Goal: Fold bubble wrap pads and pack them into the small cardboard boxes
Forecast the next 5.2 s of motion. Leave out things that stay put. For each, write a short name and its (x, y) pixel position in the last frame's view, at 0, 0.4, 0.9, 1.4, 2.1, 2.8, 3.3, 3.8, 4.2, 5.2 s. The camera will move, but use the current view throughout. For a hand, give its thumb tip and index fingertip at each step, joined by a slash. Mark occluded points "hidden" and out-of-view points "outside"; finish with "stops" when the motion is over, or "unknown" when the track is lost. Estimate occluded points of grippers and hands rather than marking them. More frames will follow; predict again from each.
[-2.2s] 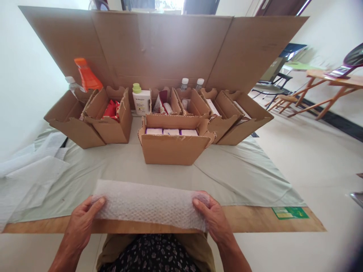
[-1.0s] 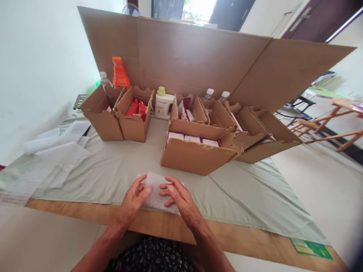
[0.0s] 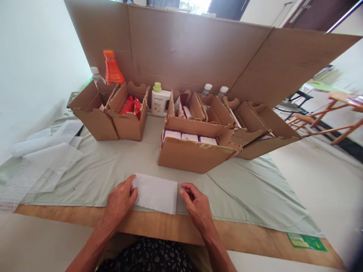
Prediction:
bubble wrap sheet: (155, 193) (153, 193) (160, 212) (164, 206) (201, 129) (192, 143) (158, 106) stops
cardboard box with purple-white packs: (196, 148) (196, 148) (196, 148) (196, 148) (196, 148) (196, 148) (196, 148) (199, 150) (162, 164) (148, 144)
left hand: (132, 188)/(134, 177) (131, 188)/(132, 177) (153, 203)/(153, 202) (149, 207)/(142, 208) (187, 115)/(186, 113) (191, 126)/(184, 130) (182, 123)/(179, 124) (180, 153)/(166, 135) (143, 181)/(123, 162) (161, 189)/(141, 169)
right hand: (178, 190)/(177, 190) (171, 190)/(176, 195) (176, 203)/(178, 200) (197, 200)/(196, 203) (236, 128)/(237, 126) (225, 136)/(223, 137) (247, 136)/(237, 135) (224, 158)/(227, 146) (189, 163)/(190, 144) (167, 155)/(163, 148)

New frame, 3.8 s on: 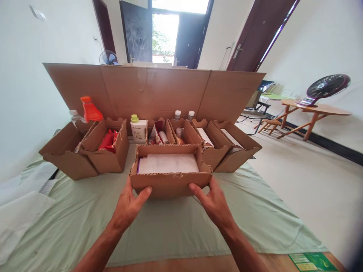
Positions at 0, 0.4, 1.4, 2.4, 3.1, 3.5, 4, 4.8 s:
cardboard box with purple-white packs: (170, 174) (133, 196) (123, 175) (132, 143) stops
cardboard box with red snack bags: (106, 147) (106, 147) (106, 147) (106, 147) (106, 147) (102, 144) (109, 199) (166, 171)
left hand: (150, 181)/(139, 163) (113, 221)/(93, 201) (140, 226)/(116, 205) (146, 223)/(149, 210) (144, 228)/(149, 218) (129, 218)/(135, 209) (72, 240)/(57, 226) (137, 186)/(138, 173)
right hand: (191, 179)/(195, 165) (159, 191)/(162, 169) (145, 182)/(143, 175) (147, 184)/(146, 175) (129, 173)/(126, 169) (108, 150)/(104, 147) (147, 196)/(145, 198) (188, 189)/(190, 180)

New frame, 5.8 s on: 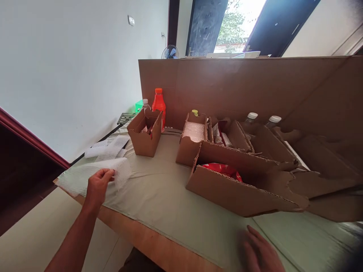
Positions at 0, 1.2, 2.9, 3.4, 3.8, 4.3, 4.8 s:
bubble wrap sheet: (96, 175) (220, 233) (192, 220) (183, 232) (175, 225) (171, 217) (169, 201)
left hand: (113, 170)/(113, 174) (174, 204)/(172, 190) (161, 195)/(153, 185) (157, 196)/(151, 187) (156, 175)/(158, 165) (143, 260)/(166, 237) (156, 224)/(157, 211)
right hand: (242, 242)/(238, 230) outside/(291, 264) outside/(248, 250) unknown

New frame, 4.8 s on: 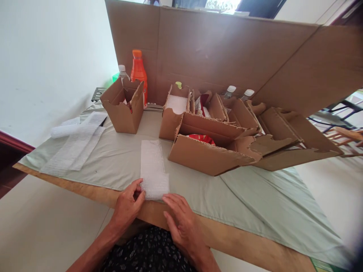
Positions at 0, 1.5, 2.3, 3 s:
bubble wrap sheet: (154, 171) (156, 177) (154, 179) (152, 179)
left hand: (142, 190)/(143, 180) (142, 194)/(145, 190) (143, 186)/(145, 182) (139, 182)/(138, 175)
right hand: (170, 213)/(160, 200) (164, 196)/(160, 190) (162, 196)/(157, 187) (158, 190)/(154, 180)

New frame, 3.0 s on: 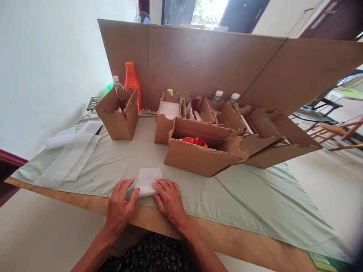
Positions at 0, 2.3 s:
bubble wrap sheet: (149, 184) (219, 152)
left hand: (136, 188)/(135, 181) (172, 167)/(163, 152)
right hand: (156, 194)/(151, 185) (248, 170)/(251, 161)

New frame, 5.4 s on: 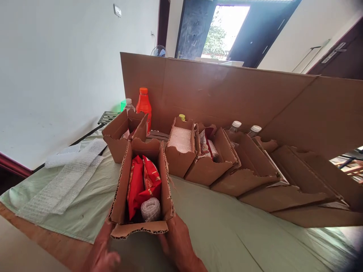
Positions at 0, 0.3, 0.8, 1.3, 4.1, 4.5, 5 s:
cardboard box with red snack bags: (142, 189) (144, 168) (153, 144) stops
bubble wrap sheet: (64, 181) (64, 181) (64, 181) (64, 181) (45, 187) (139, 234) (200, 258)
bubble wrap sheet: (79, 185) (79, 185) (79, 185) (79, 185) (79, 185) (70, 215) (79, 204)
left hand: (118, 239)/(124, 201) (132, 197)/(130, 189) (143, 159)/(140, 159) (126, 155)/(124, 146) (58, 186)/(58, 191) outside (124, 248)/(127, 243)
right hand: (162, 229)/(158, 202) (160, 209)/(158, 189) (162, 205)/(158, 190) (162, 203)/(155, 199) unknown

